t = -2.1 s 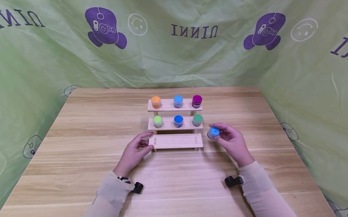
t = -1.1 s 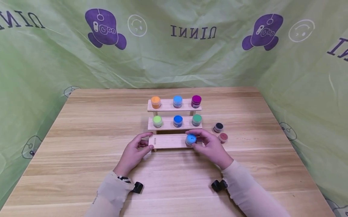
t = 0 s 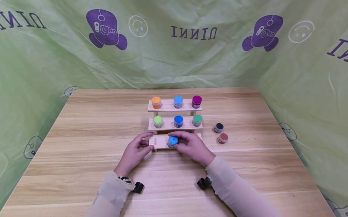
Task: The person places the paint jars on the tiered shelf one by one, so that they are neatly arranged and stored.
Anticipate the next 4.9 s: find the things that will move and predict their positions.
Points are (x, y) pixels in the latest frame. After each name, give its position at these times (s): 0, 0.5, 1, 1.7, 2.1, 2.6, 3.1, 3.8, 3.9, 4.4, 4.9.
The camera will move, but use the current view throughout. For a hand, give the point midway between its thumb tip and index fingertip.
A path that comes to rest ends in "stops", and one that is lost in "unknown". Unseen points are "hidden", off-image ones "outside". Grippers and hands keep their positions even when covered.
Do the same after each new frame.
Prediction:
light blue paint jar: (172, 142) (166, 142) (163, 141) (159, 140) stops
right hand: (171, 141) (164, 141) (160, 140) (158, 139) (158, 140) (164, 140) (170, 142) (179, 143) (181, 144) (190, 143) (198, 142)

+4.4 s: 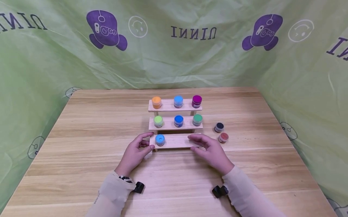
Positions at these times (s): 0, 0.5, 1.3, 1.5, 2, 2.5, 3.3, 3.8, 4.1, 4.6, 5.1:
reddish-brown paint jar: (223, 137) (223, 137) (223, 137) (223, 137) (223, 137) (223, 137) (223, 137) (221, 137) (219, 137) (214, 137) (207, 138)
right hand: (190, 143) (199, 142) (216, 135) (221, 133) (222, 133) (222, 135) (222, 135) (219, 135) (217, 134) (213, 135) (206, 137)

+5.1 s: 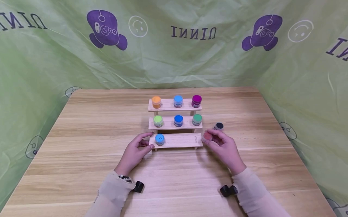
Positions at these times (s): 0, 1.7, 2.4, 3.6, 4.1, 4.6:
reddish-brown paint jar: (207, 137) (189, 139) (183, 139) (179, 139) stops
right hand: (206, 137) (188, 138) (181, 138) (177, 139) (179, 138) (186, 135)

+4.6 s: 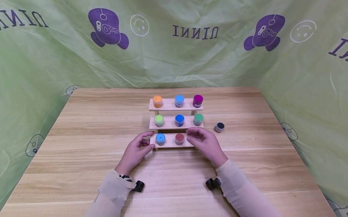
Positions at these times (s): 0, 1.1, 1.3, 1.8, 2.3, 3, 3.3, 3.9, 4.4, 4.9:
right hand: (187, 135) (203, 131) (206, 129) (212, 125) (219, 121) (221, 122) (221, 123) stops

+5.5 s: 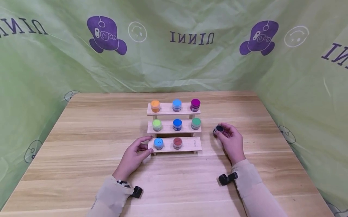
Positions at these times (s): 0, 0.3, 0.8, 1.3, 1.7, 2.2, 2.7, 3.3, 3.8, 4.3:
black paint jar: (218, 130) (218, 130) (216, 131) (213, 133) (209, 135) (205, 137) (203, 139) (200, 140) (198, 142) (197, 142)
right hand: (219, 128) (219, 129) (217, 130) (213, 132) (209, 134) (205, 136) (203, 137) (200, 139) (197, 140) (196, 140)

